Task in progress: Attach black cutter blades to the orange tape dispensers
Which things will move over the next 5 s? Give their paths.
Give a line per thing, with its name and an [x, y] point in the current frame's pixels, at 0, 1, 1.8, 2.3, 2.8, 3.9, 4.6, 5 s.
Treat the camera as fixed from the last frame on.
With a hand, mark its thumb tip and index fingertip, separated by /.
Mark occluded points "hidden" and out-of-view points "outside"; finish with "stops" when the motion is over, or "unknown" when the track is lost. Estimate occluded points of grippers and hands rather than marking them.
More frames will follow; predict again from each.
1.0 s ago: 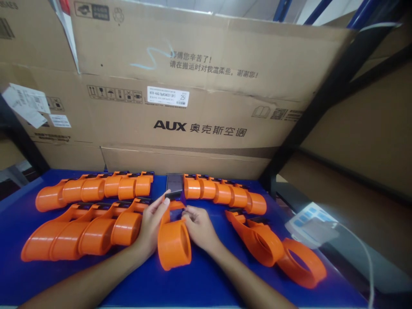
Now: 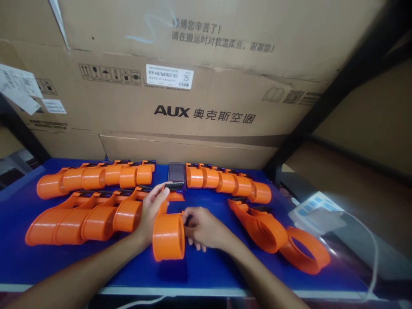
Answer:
orange tape dispenser: [169, 233] [182, 242] [173, 237] [181, 239] [178, 240] [181, 246] [173, 238] [173, 238]
black cutter clip: [174, 185] [180, 194] [175, 193] [176, 194] [175, 194] [177, 198] [176, 194] [177, 194]
left hand: [169, 187]/[169, 185] [182, 199]/[181, 197] [178, 194]/[176, 196] [180, 196]/[179, 194] [180, 196]/[179, 193] [179, 196]/[181, 197] [174, 191]/[174, 194] [175, 192]/[173, 196]
right hand: [185, 228]/[183, 226] [188, 204]/[185, 190] [185, 206]/[183, 185] [190, 207]/[186, 187] [187, 212]/[183, 190] [187, 205]/[180, 198] [193, 195]/[191, 194] [188, 203]/[183, 202]

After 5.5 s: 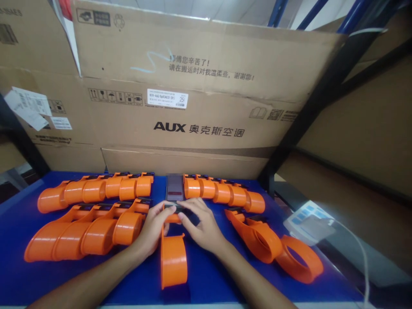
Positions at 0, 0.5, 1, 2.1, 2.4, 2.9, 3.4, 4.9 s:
orange tape dispenser: [173, 255] [173, 248] [173, 251] [170, 251] [167, 248] [171, 243] [174, 237] hidden
small metal blade: hidden hidden hidden [185, 203] [183, 207] [177, 218] hidden hidden
left hand: [175, 206]/[177, 206] [170, 199]/[170, 204] [173, 203]/[173, 204] [171, 200]/[172, 206] [166, 197]/[169, 207] unknown
right hand: [183, 213]/[177, 202] [189, 204]/[187, 200] [187, 206]/[184, 207] [192, 199]/[193, 203] [192, 205]/[192, 207] [186, 216]/[181, 207] [177, 261]/[171, 221] [144, 193]/[142, 172]

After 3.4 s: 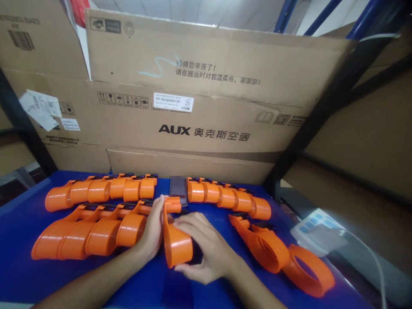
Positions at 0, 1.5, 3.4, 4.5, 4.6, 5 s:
orange tape dispenser: [177, 241] hidden [162, 187] stops
orange tape dispenser: [147, 187] [147, 187] [170, 238] [177, 247] [176, 248] [168, 249]
left hand: [163, 195]/[170, 201] [189, 224]/[186, 231] [168, 201]/[171, 198] [175, 206]/[175, 198] [176, 205]/[176, 201] [169, 203]/[171, 202]
right hand: [179, 266]/[174, 225] [147, 195]/[146, 174] [193, 203]/[190, 195] [187, 216]/[190, 222] [188, 214]/[188, 222] [188, 214]/[185, 214]

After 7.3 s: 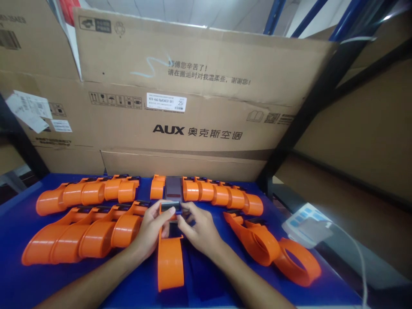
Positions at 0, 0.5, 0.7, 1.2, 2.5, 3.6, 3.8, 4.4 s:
black cutter clip: [171, 207] [171, 206] [171, 207] [171, 208] [170, 209] [184, 212] [185, 214] hidden
left hand: [175, 208]/[173, 209] [175, 205]/[175, 205] [175, 206]/[176, 205] [176, 207]/[176, 208] [174, 209]/[171, 210] [169, 201]/[165, 205] [172, 205]/[168, 206] [178, 211]/[174, 209]
right hand: [180, 216]/[177, 207] [184, 222]/[178, 200] [185, 222]/[177, 201] [182, 219]/[178, 206] [195, 216]/[194, 216] [187, 216]/[185, 211] [186, 220]/[184, 214] [177, 209]/[179, 210]

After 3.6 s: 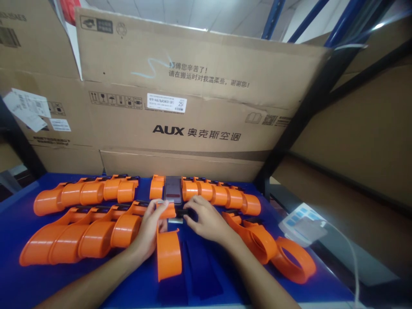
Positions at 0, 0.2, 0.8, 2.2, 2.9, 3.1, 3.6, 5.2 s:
orange tape dispenser: [169, 250] [169, 251] [171, 262] [162, 248] [167, 245] [166, 243] [174, 197] [142, 187]
left hand: [168, 201]/[165, 204] [171, 205]/[167, 206] [178, 211]/[173, 209] [166, 201]/[164, 204] [165, 199]/[161, 203] [162, 197]/[158, 202] [164, 198]/[172, 210] unknown
right hand: [187, 215]/[185, 211] [185, 219]/[183, 214] [177, 208]/[178, 210] [176, 216]/[176, 218] [179, 249]/[171, 213] [171, 277]/[160, 224] [173, 218]/[179, 187] [118, 245]/[126, 214]

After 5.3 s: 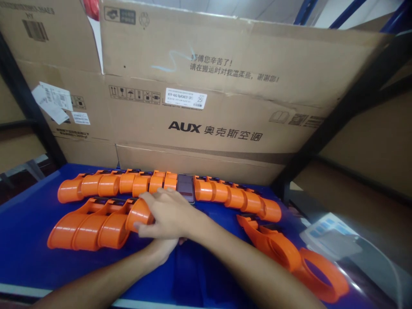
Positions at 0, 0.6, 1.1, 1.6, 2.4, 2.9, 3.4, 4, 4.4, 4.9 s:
orange tape dispenser: [140, 215] [197, 214] [183, 233] [187, 238] [173, 237] [173, 245] [176, 252] [193, 254] [192, 257] [188, 251]
left hand: [186, 212]/[186, 220] [173, 193]/[184, 198] [182, 199]/[183, 196] [185, 201]/[184, 197] [179, 195]/[179, 193] [178, 193]/[178, 184] [184, 203]/[184, 194] [188, 206]/[188, 201] [193, 211]/[192, 204] [189, 206]/[188, 201]
right hand: [136, 229]/[144, 202] [197, 227]/[188, 190] [199, 201]/[200, 211] [194, 213]/[195, 212] [187, 220]/[188, 217] [174, 239]/[175, 238] [187, 227]/[182, 229] [198, 215]/[195, 198] [197, 216]/[193, 208] [198, 214]/[193, 197]

